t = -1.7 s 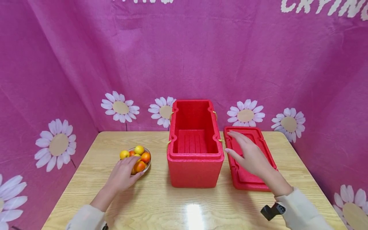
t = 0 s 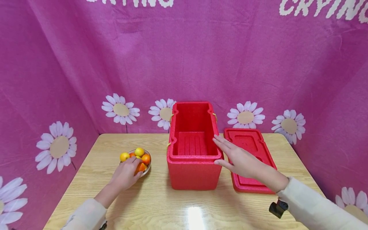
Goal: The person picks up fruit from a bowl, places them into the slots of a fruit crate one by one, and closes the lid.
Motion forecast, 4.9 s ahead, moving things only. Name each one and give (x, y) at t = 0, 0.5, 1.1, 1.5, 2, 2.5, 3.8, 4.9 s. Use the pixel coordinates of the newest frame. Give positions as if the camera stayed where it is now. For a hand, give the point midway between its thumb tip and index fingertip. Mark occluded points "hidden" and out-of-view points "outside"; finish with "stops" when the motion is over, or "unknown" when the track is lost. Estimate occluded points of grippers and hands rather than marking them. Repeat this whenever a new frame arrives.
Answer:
orange-red fruit: (141, 167) (141, 163) (146, 159) (149, 151) (162, 141) (183, 127) (190, 134) (190, 134)
left hand: (146, 166) (148, 160) (152, 158) (155, 150) (167, 139) (187, 125) (200, 117) (159, 149)

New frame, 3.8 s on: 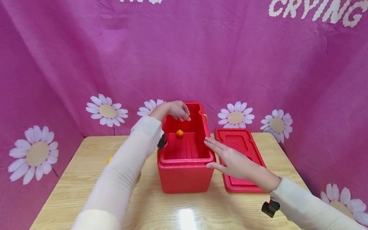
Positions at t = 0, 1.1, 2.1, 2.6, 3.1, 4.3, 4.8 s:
orange-red fruit: (135, 164) (135, 164) (136, 162) (138, 164) (144, 164) (148, 157) (150, 149)
left hand: (191, 118) (149, 152) (143, 160) (145, 161) (151, 160) (156, 154) (157, 147)

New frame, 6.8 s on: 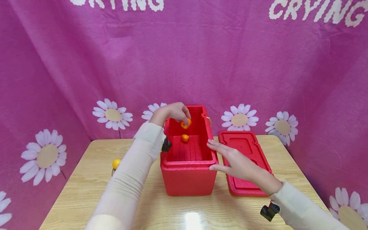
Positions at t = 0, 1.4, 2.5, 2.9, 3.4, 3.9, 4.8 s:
orange-red fruit: (186, 123) (196, 147) stops
left hand: (191, 122) (190, 123) (139, 162) (133, 168) (136, 164) (137, 164) (139, 166)

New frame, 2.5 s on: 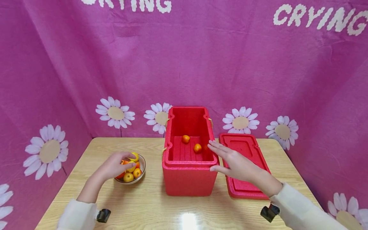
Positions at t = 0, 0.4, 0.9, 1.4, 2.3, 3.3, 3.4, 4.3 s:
yellow fruit: (131, 167) (131, 167) (131, 166) (132, 166) (134, 167) (140, 167) (140, 167) (143, 166)
left hand: (141, 160) (134, 166) (137, 162) (138, 163) (140, 164) (147, 165) stops

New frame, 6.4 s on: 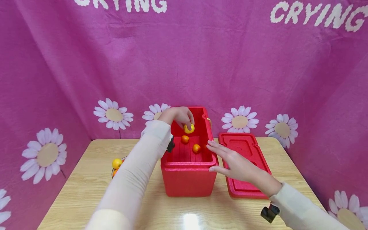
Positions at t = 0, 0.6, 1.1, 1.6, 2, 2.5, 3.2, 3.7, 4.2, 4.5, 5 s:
yellow fruit: (189, 128) (180, 146) stops
orange-red fruit: (118, 175) (118, 175) (118, 175) (118, 175) (118, 175) (118, 175) (119, 174) (120, 176) (128, 176) (131, 175) (135, 173)

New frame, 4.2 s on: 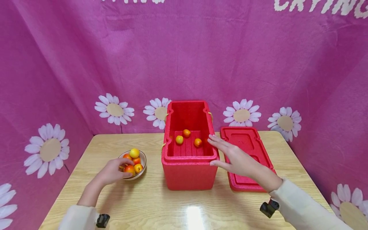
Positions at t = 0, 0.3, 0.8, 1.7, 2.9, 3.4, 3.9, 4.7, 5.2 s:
orange-red fruit: (129, 170) (133, 169) (136, 167) (143, 157) (163, 137) (178, 128) (189, 123) (196, 123) (193, 132)
left hand: (138, 168) (141, 167) (144, 165) (152, 154) (169, 135) (184, 127) (195, 121) (200, 118) (203, 119)

